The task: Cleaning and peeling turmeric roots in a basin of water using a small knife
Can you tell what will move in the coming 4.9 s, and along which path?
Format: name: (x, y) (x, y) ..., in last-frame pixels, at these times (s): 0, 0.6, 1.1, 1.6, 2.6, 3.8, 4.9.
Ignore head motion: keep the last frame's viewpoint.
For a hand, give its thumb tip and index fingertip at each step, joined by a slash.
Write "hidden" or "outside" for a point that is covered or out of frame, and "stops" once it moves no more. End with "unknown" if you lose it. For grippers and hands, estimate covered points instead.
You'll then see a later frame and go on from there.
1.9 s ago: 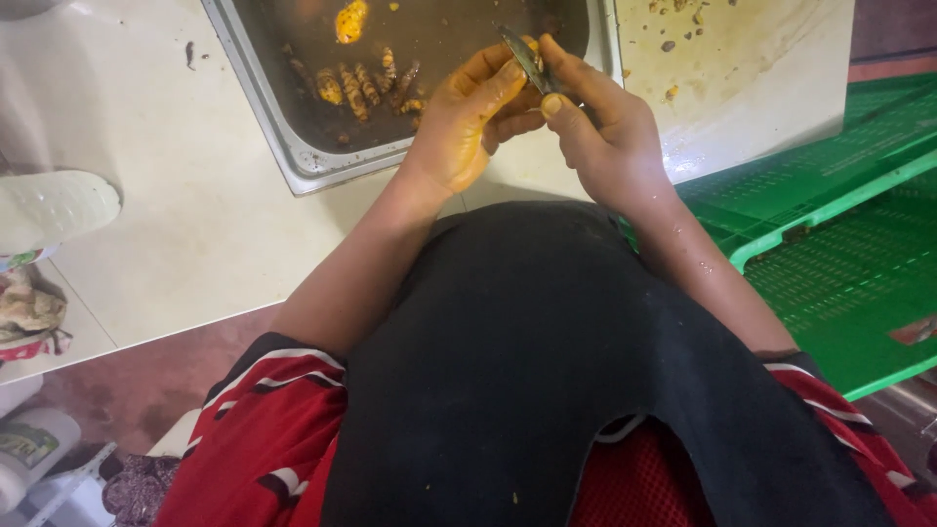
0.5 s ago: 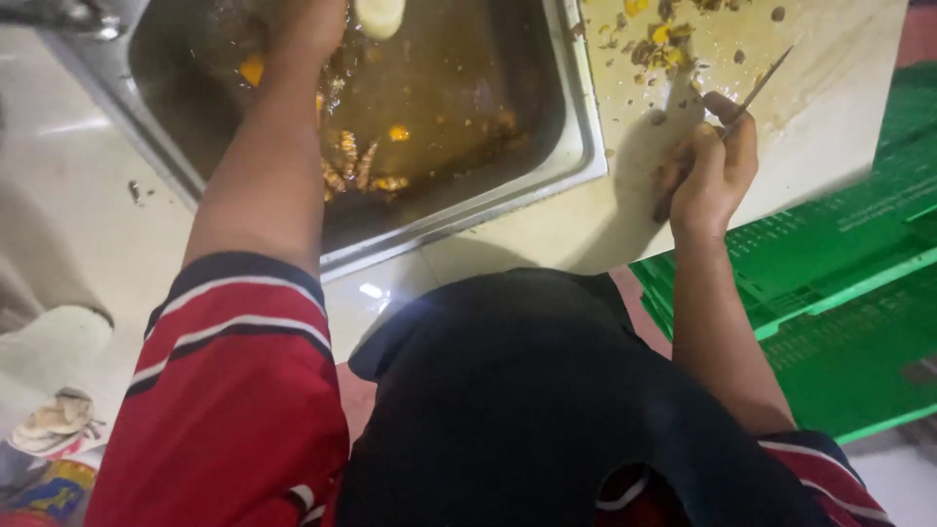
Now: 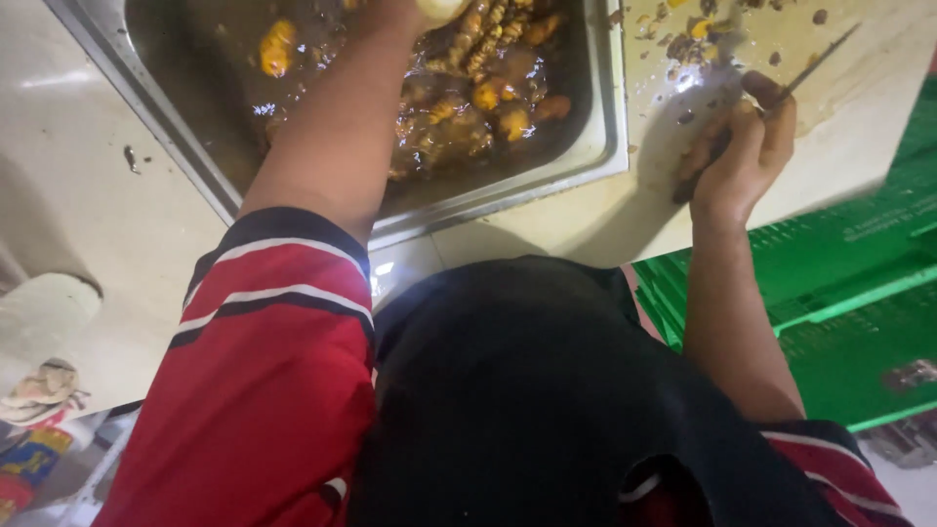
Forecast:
small knife: (761, 117) (749, 128) (758, 133) (753, 135) (758, 136) (510, 313) (684, 217)
handful of knobby turmeric roots: hidden hidden hidden (447, 100) (463, 80) (459, 300) (447, 230)
right hand: (746, 111)/(739, 84) (757, 105)/(743, 86) (768, 105)/(753, 93) (764, 108)/(750, 90) (757, 111)/(750, 101) (513, 342)/(507, 267) (675, 213)/(683, 152)

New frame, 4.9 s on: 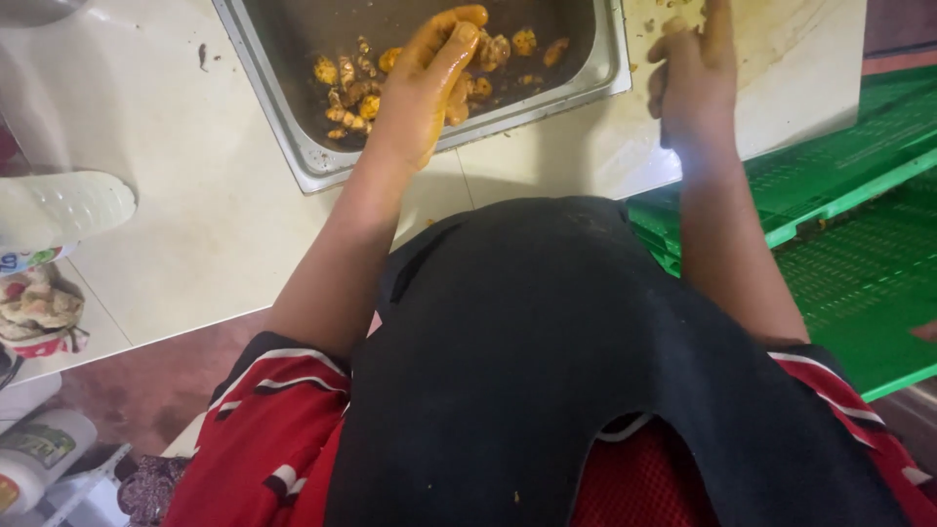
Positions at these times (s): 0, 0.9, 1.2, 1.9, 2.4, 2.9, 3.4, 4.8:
small knife: (682, 53) (529, 89) (537, 81) (678, 35) (537, 98) (556, 95) (647, 38) (622, 62)
handful of knobby turmeric roots: (483, 59) (494, 76) (499, 73) (496, 61) (510, 60) (519, 64) (501, 69) (517, 59)
left hand: (469, 37)/(482, 28) (498, 48)/(514, 37) (499, 50)/(511, 63) (487, 56)/(491, 40) (502, 57)/(520, 36) (503, 62)/(514, 71) (486, 43)/(512, 22) (504, 50)/(521, 31)
right hand: (675, 41)/outside (531, 108)/(536, 30) (540, 102)/(536, 38) (677, 29)/outside (543, 116)/(533, 47) (560, 107)/(542, 48) (644, 59)/outside (624, 67)/(628, 1)

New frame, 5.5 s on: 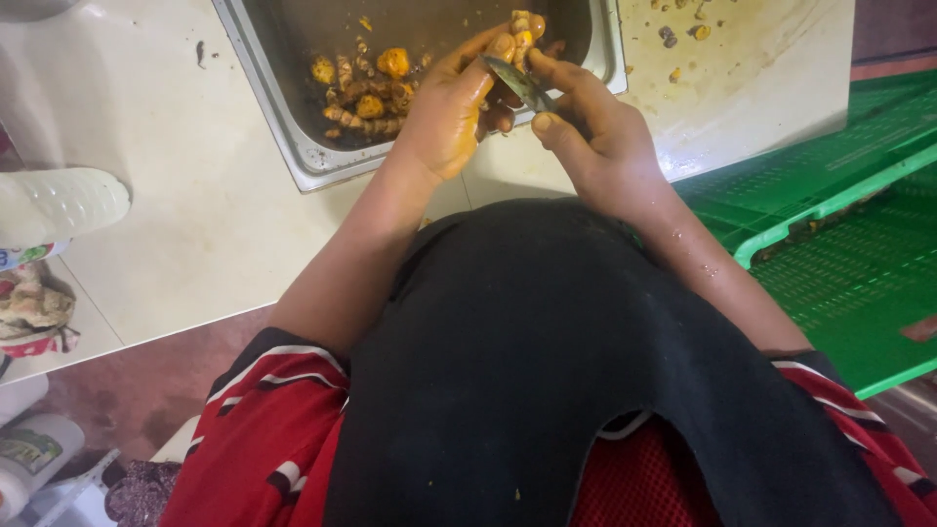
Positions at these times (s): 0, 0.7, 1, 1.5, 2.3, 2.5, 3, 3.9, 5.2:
small knife: (539, 102) (622, 66) (669, 32) (566, 78) (552, 92) (551, 88) (647, 47) (548, 84) (585, 57)
handful of knobby turmeric roots: (517, 53) (492, 61) (414, 69) (512, 63) (530, 71) (528, 75) (536, 86) (516, 63) (501, 70)
left hand: (507, 43)/(531, 30) (476, 52)/(475, 29) (393, 18)/(426, 25) (509, 59)/(515, 24) (536, 74)/(512, 71) (539, 89)/(527, 76) (525, 80)/(538, 65) (507, 48)/(517, 51) (502, 43)/(502, 51)
right hand: (541, 121)/(538, 61) (606, 77)/outside (676, 33)/(664, 11) (571, 94)/(573, 11) (557, 108)/(546, 56) (557, 101)/(554, 72) (643, 34)/(651, 18) (554, 108)/(547, 32) (590, 77)/(598, 16)

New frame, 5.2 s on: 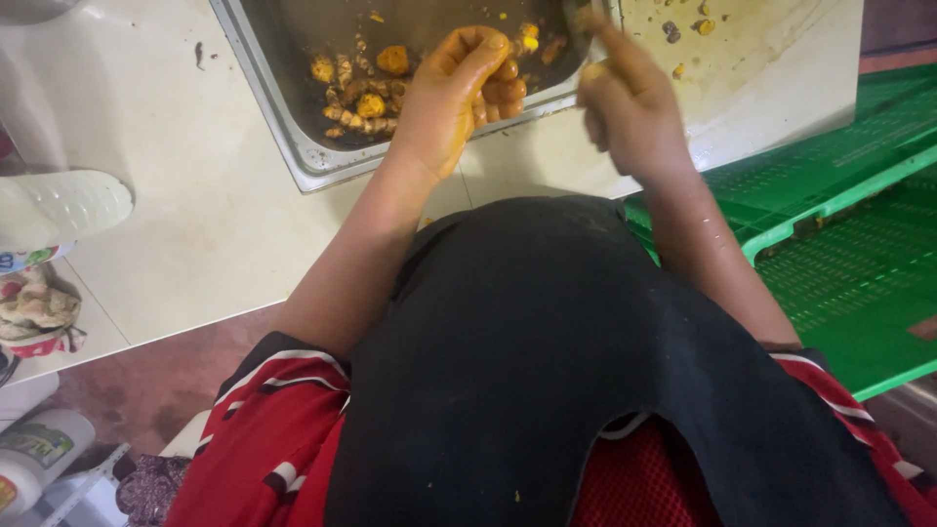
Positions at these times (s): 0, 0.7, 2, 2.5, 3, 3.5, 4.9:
small knife: (586, 56) (546, 83) (694, 35) (691, 39) (683, 39) (597, 62) (548, 96)
handful of long turmeric roots: hidden hidden hidden hidden (395, 56) (491, 81) (480, 120)
left hand: (501, 44)/(502, 51) (502, 61)/(522, 61) (383, 68)/(354, 30) (381, 71)/(375, 43) (377, 68)/(390, 25) (470, 94)/(510, 39) (493, 91)/(494, 71)
right hand: (591, 76)/(599, 14) (559, 105)/(551, 27) (696, 19)/(668, 25) (697, 27)/(666, 32) (677, 29)/(659, 27) (553, 72)/(551, 65) (549, 101)/(529, 53)

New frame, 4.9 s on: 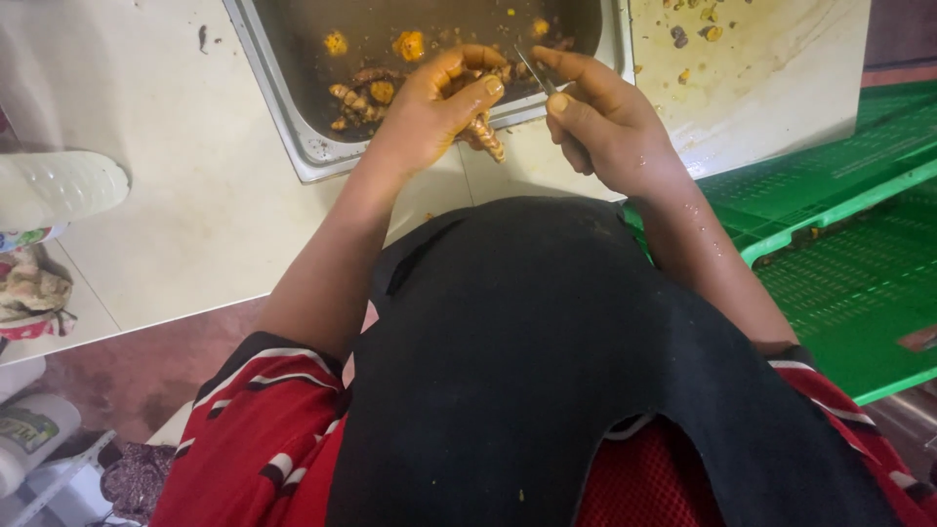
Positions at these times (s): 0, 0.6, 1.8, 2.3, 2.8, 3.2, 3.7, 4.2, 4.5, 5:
small knife: (553, 97) (666, 46) (577, 83) (533, 89) (531, 102) (566, 90) (635, 58) (526, 106) (530, 104) (532, 97)
handful of long turmeric roots: (485, 117) (481, 125) (523, 66) (497, 57) (491, 65) (476, 79) (479, 74) (484, 73) (488, 81) (493, 82)
left hand: (498, 89)/(501, 69) (496, 90)/(505, 69) (521, 76)/(521, 58) (496, 44)/(514, 40) (486, 60)/(504, 61) (472, 63)/(483, 45) (481, 63)/(491, 45) (489, 66)/(503, 63) (489, 81)/(506, 68) (498, 79)/(513, 74)
right hand: (555, 101)/(536, 53) (667, 41)/(668, 19) (549, 94)/(550, 79) (534, 104)/(529, 45) (527, 118)/(520, 64) (562, 91)/(554, 32) (624, 54)/outside (531, 125)/(516, 66) (536, 125)/(520, 61) (540, 114)/(524, 58)

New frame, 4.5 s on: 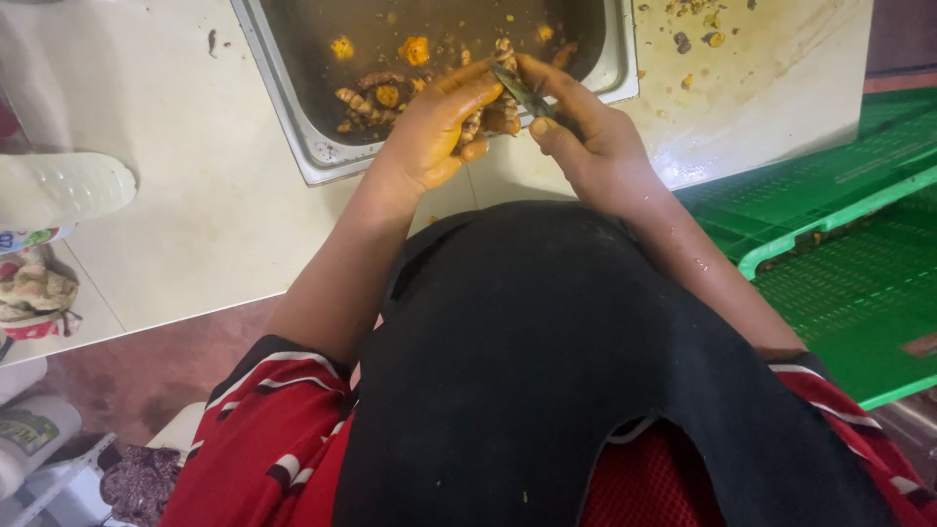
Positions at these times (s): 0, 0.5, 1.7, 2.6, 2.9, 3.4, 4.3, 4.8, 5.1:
small knife: (537, 107) (539, 101) (543, 113) (566, 93) (558, 95) (624, 61) (555, 111) (630, 75) (671, 62)
handful of long turmeric roots: (495, 85) (500, 86) (504, 63) (516, 63) (512, 70) (532, 82) (518, 81) (497, 67) (428, 84)
left hand: (496, 84)/(513, 72) (505, 82)/(520, 77) (504, 77)/(516, 55) (534, 94)/(519, 43) (535, 101)/(511, 50) (540, 110)/(521, 61) (534, 111)/(532, 82) (510, 97)/(490, 50) (420, 71)/(432, 33)
right hand: (543, 128)/(527, 65) (547, 117)/(531, 62) (546, 130)/(536, 83) (570, 110)/(574, 30) (563, 111)/(556, 40) (623, 68)/(634, 4) (557, 128)/(547, 66) (623, 81)/(641, 5) (675, 62)/outside

